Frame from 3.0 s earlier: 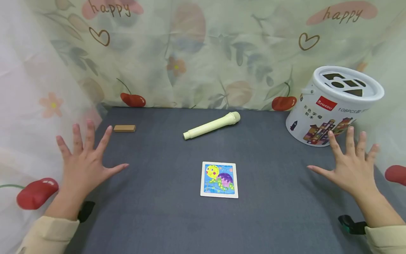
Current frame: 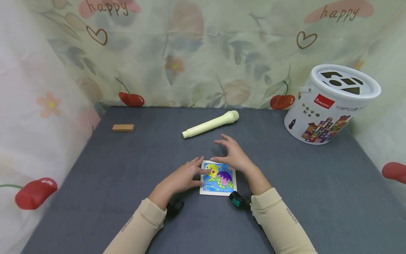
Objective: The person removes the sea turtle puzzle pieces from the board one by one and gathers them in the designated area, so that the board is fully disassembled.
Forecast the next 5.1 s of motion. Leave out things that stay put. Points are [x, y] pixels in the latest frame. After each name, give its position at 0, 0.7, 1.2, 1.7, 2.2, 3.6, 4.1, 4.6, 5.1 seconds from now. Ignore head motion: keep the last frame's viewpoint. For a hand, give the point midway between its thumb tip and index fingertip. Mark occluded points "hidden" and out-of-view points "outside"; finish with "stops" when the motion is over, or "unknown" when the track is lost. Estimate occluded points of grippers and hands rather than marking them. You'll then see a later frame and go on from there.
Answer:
blue and yellow corner puzzle piece: [209, 167] [209, 167] [209, 167] [209, 167] [209, 167] [210, 167] [210, 167] [229, 162] [242, 161]
right hand: [213, 149] [208, 164] [208, 166] [208, 165] [208, 165] [208, 164] [209, 163] [227, 159] [241, 157]

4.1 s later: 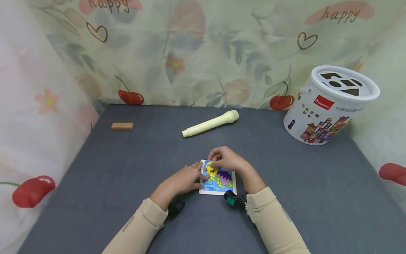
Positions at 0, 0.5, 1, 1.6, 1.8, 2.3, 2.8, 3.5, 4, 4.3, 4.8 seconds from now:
blue and yellow corner puzzle piece: [210, 167] [229, 162] [242, 160] [248, 161] stops
right hand: [209, 162] [227, 159] [241, 157] [247, 158] [246, 158] [246, 157] [243, 154] [222, 158] [215, 165] stops

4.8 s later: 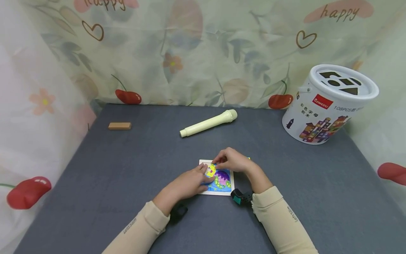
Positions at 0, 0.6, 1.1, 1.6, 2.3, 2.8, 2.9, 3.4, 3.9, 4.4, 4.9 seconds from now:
blue and yellow edge puzzle piece: [216, 167] [216, 167] [216, 167] [216, 166] [221, 167] [233, 166] [237, 165] [248, 164] [258, 162] stops
right hand: [214, 164] [214, 163] [214, 162] [215, 163] [220, 162] [232, 161] [235, 160] [247, 158] [256, 156] stops

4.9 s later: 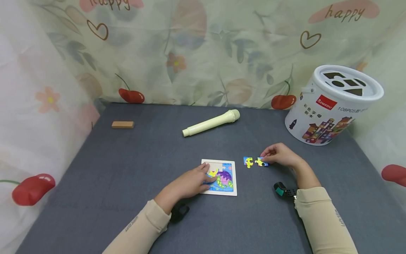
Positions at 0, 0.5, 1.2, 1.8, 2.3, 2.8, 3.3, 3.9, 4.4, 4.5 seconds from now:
right hand: [260, 158] [259, 159] [258, 156] [242, 155] [228, 159] [224, 162] stops

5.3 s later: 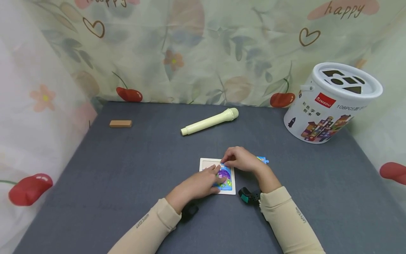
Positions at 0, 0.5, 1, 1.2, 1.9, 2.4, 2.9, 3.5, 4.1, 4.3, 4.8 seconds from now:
blue and pink corner puzzle piece: [226, 167] [226, 165] [227, 165] [227, 165] [248, 157] [268, 157] [275, 160] stops
right hand: [223, 162] [225, 160] [225, 161] [225, 161] [246, 152] [265, 152] [271, 154] stops

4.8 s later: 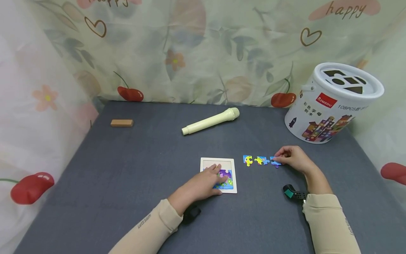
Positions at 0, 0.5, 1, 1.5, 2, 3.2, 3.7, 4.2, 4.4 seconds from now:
right hand: [272, 157] [272, 158] [270, 155] [255, 148] [232, 155] [211, 170] stops

